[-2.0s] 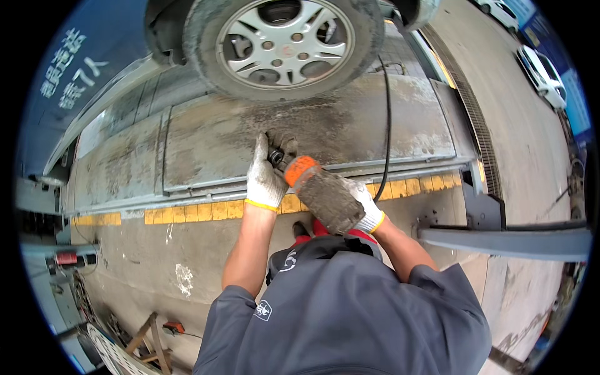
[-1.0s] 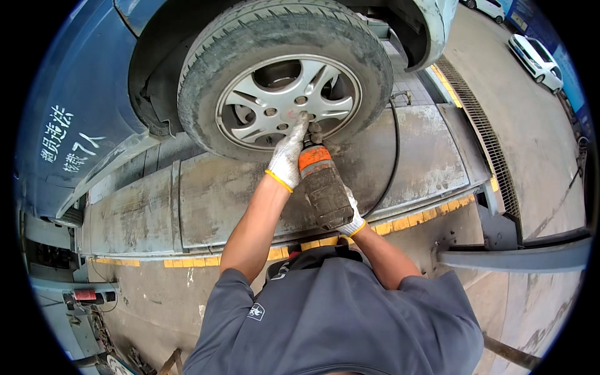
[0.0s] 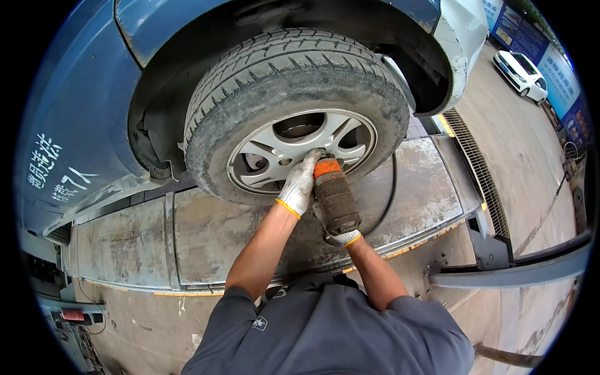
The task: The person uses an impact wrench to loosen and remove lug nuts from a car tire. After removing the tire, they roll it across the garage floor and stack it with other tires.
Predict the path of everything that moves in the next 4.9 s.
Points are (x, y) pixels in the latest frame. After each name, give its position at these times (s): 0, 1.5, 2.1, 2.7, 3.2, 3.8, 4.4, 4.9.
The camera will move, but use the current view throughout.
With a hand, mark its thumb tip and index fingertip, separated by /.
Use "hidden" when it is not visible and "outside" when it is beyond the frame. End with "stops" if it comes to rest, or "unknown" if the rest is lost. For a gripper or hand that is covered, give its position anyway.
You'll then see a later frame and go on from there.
orange and grey impact wrench: (335, 195) (301, 220) (304, 202) (303, 203) (302, 213) (308, 211) stops
metal wrench socket: hidden (292, 176) (294, 160) hidden hidden hidden hidden hidden
left hand: (316, 150)/(327, 156) (286, 172)/(299, 176) (286, 162)/(299, 164) (283, 159)/(297, 163) (285, 166)/(301, 170) (297, 175)/(303, 176) stops
right hand: (317, 214)/(315, 195) (301, 237)/(308, 205) (300, 220)/(301, 196) (298, 221)/(296, 200) (303, 234)/(301, 209) (319, 223)/(317, 203) (310, 223)/(309, 205) (308, 220)/(308, 202)

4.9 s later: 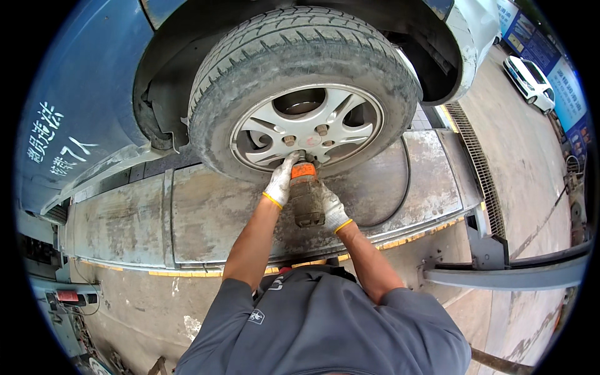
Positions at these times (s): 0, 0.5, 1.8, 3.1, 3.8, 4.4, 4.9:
orange and grey impact wrench: (306, 194) (320, 202) (330, 185) (330, 179) (334, 181) (307, 191) (303, 184)
metal wrench socket: hidden hidden hidden hidden (321, 137) (292, 147) (291, 142)
left hand: (292, 153)/(302, 157) (310, 161)/(318, 164) (318, 144)/(329, 149) (316, 127)/(326, 132) (316, 128)/(326, 133) (281, 150)/(296, 152) (283, 137)/(295, 143)
right hand: (304, 202)/(304, 184) (321, 213)/(323, 191) (322, 202)/(324, 178) (323, 197)/(327, 172) (329, 198)/(331, 178) (305, 212)/(307, 184) (301, 203)/(304, 177)

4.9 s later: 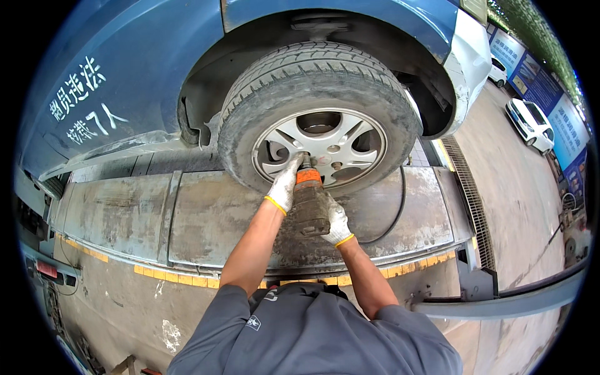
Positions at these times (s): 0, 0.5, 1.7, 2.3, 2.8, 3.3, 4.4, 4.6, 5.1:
orange and grey impact wrench: (311, 201) (314, 207) (333, 207) (335, 207) (337, 206) (335, 206) (339, 240) (338, 242) (336, 236)
metal wrench socket: (306, 161) (306, 166) (330, 172) (334, 171) (332, 169) (333, 169) (314, 205) (308, 210) (313, 201)
left hand: (300, 155)/(309, 162) (303, 157)/(311, 165) (328, 165)/(333, 173) (329, 163)/(333, 171) (327, 162)/(333, 167) (328, 163)/(334, 171) (311, 194)/(312, 206) (307, 199)/(304, 204) (285, 197)/(294, 202)
right hand: (306, 219)/(312, 196) (309, 226)/(316, 201) (328, 221)/(335, 201) (330, 220)/(338, 199) (334, 220)/(341, 199) (330, 219)/(336, 199) (338, 257)/(334, 239) (339, 258)/(333, 243) (333, 253)/(329, 234)

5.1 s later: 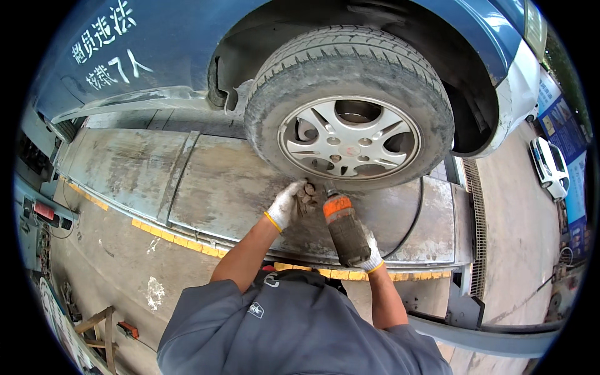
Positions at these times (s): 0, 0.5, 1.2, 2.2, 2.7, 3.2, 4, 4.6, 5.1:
orange and grey impact wrench: (346, 230) (336, 200) (332, 198) (339, 257) (388, 251) (397, 251) (392, 243) (392, 254) (392, 254)
metal wrench socket: (330, 189) (338, 161) (337, 161) (311, 225) (258, 219) (219, 212) (206, 202) (207, 195) (207, 195)
handful of lug nuts: (308, 191) hidden hidden (303, 228) (257, 230) hidden hidden hidden (197, 201)
left hand: (303, 179)/(311, 186) (330, 162)/(337, 169) (337, 155)/(339, 166) (307, 209)/(310, 215) (247, 212)/(255, 219) (215, 203)/(218, 209) (202, 202)/(197, 197) (196, 197)/(188, 190) (314, 179)/(305, 156)
right hand: (338, 246)/(339, 226) (333, 212)/(340, 195) (345, 197)/(341, 188) (345, 268)/(344, 250) (397, 259)/(402, 249) (401, 261)/(411, 252) (383, 243)/(395, 235) (480, 171)/(507, 141) (441, 130)/(444, 123)

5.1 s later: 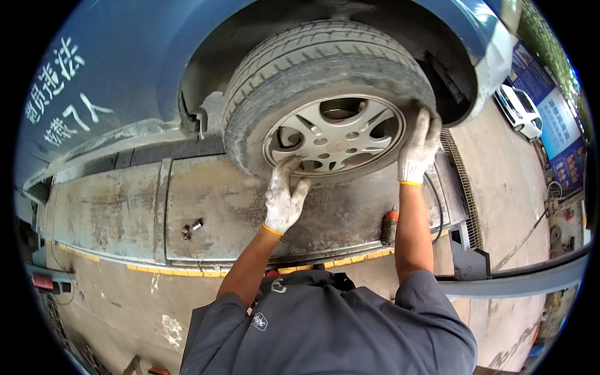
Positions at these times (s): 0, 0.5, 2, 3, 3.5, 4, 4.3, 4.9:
car wheel with silver rim: (330, 105) (332, 106) (314, 190) (336, 238) (298, 225) (288, 221) (287, 221) (322, 257)
left hand: (304, 182)/(289, 161) (311, 157)/(298, 145) (288, 257)/(281, 254) (233, 231)/(273, 183) (165, 206)/(195, 170) (127, 182)/(139, 147) (128, 183)/(140, 151) (317, 255)/(304, 239)
right hand: (421, 111)/(423, 103) (439, 67)/(439, 57) (356, 241)/(357, 235) (367, 296)/(354, 264) (274, 312)/(291, 301) (263, 317)/(251, 306) (259, 313)/(249, 302) (337, 321)/(317, 295)

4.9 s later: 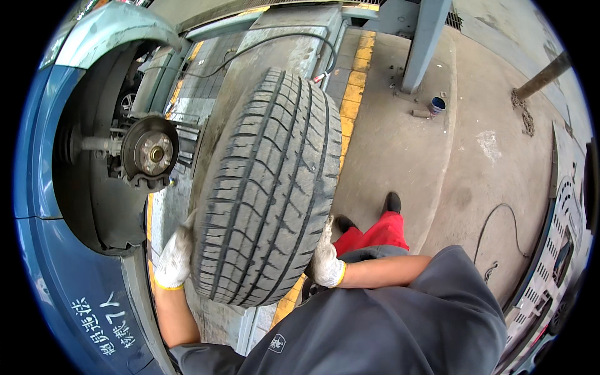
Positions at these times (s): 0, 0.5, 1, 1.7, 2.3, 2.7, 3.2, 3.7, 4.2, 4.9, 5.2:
car wheel with silver rim: (266, 187) (330, 186) (389, 169) (428, 142) (429, 147) (424, 149) (419, 156) (424, 161) (424, 164) stops
left hand: (179, 222)/(203, 211) (274, 164)/(288, 170) (358, 142)/(373, 150) (407, 140)/(406, 153) (405, 168)/(390, 172) (388, 200)/(377, 203) (345, 238)/(335, 240) (292, 223)/(285, 223) (256, 175)/(246, 166) (158, 124)/(141, 126) (161, 124)/(141, 131)
right hand: (320, 214)/(292, 214) (379, 199)/(345, 191) (428, 174)/(400, 170) (439, 139)/(457, 144) (432, 157)/(451, 160) (427, 167)/(445, 171) (424, 164)/(441, 169) (428, 171)/(446, 181) (427, 169)/(433, 185) (428, 178)/(431, 192) (426, 177)/(429, 192)

